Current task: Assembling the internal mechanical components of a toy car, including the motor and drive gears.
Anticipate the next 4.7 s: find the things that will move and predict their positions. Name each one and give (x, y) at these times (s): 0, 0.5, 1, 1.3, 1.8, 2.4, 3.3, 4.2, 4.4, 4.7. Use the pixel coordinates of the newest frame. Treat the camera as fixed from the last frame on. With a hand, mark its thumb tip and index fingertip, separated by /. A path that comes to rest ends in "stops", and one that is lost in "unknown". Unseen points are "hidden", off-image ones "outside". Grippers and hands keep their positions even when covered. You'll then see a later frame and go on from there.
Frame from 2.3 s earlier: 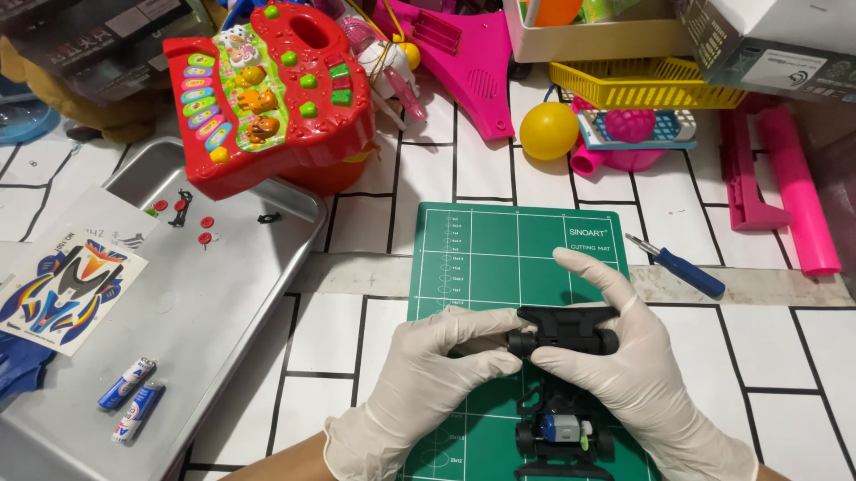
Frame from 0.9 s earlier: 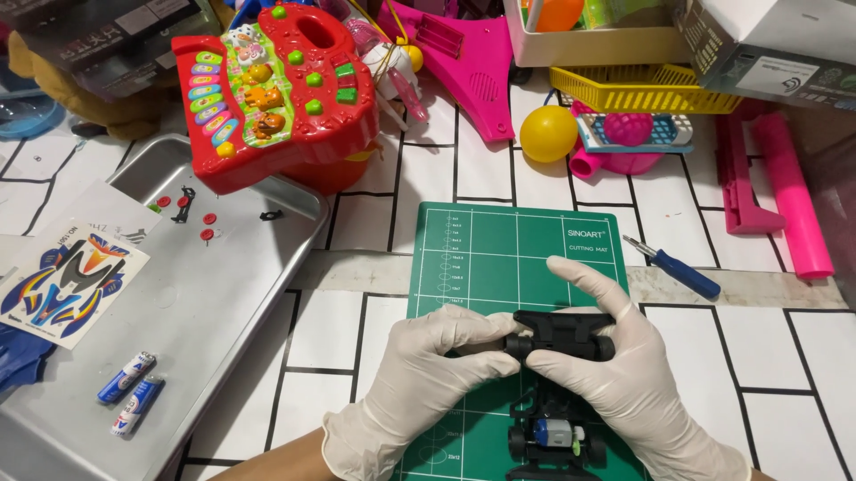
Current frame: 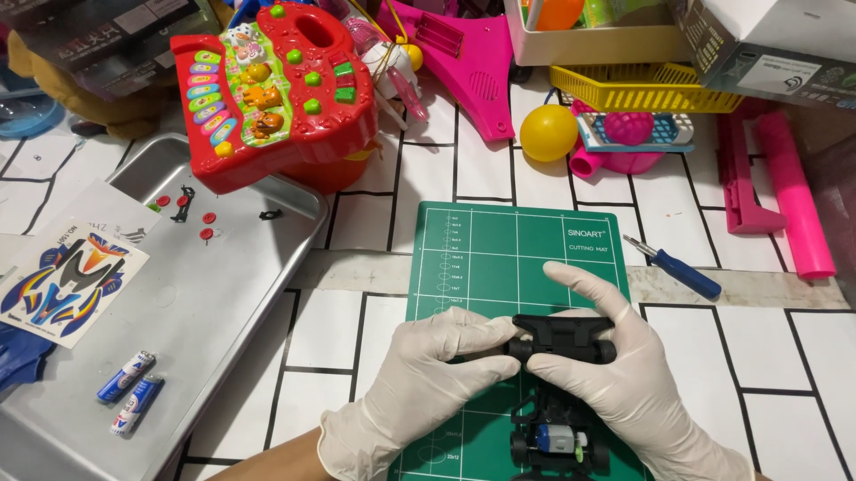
left hand: (512, 366)/(514, 327) (515, 365)/(513, 330) (513, 371)/(519, 333) (514, 373)/(518, 333) (514, 376)/(512, 341) (518, 388)/(511, 345) (518, 392)/(510, 349) (517, 392)/(511, 346) (519, 396)/(510, 350) (519, 389)/(511, 342)
right hand: (531, 362)/(548, 270) (530, 364)/(556, 272) (530, 365)/(550, 275) (528, 365)/(548, 276) (527, 372)/(546, 283) (525, 372)/(543, 287) (524, 374)/(539, 289) (523, 373)/(540, 292) (522, 375)/(539, 294) (526, 371)/(545, 288)

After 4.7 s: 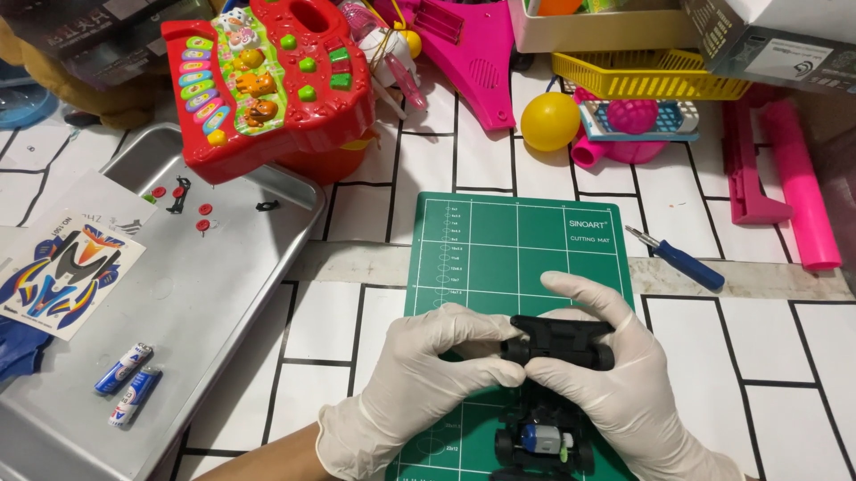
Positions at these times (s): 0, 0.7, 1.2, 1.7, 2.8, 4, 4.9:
left hand: (519, 382)/(511, 334) (514, 370)/(515, 335) (521, 383)/(510, 345) (516, 378)/(510, 345) (508, 363)/(508, 333) (516, 384)/(512, 350) (512, 385)/(509, 355)

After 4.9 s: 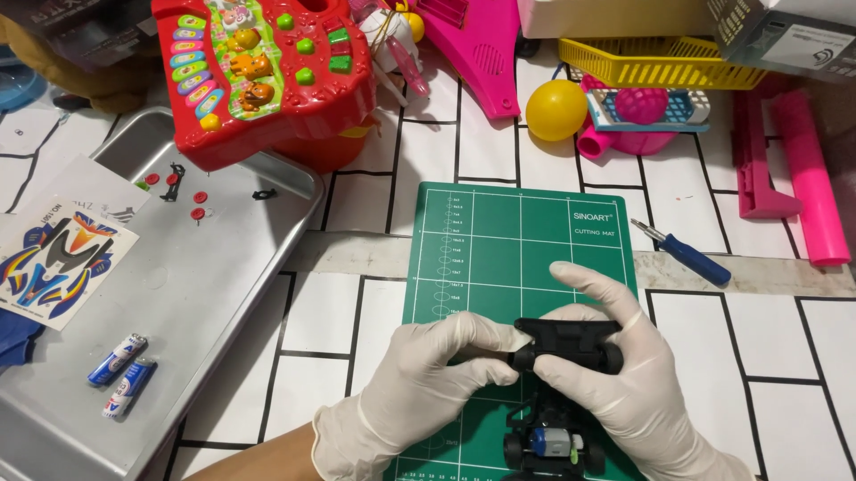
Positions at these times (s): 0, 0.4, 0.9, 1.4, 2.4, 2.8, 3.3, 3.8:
black toy car chassis: (560, 405) (556, 410) (555, 414) (556, 414) (528, 373) (530, 373) (530, 354) (532, 367)
left hand: (515, 380)/(512, 350) (516, 389)/(500, 360) (510, 388)/(503, 357) (517, 387)/(503, 363) (508, 344)/(501, 315) (507, 343)/(499, 314) (516, 365)/(500, 275) (520, 377)/(512, 280)
right hand: (538, 361)/(555, 271) (532, 370)/(548, 280) (528, 372)/(542, 288) (527, 367)/(538, 282) (560, 327)/(547, 269) (563, 327)/(549, 270) (565, 322)/(568, 252) (543, 340)/(548, 272)

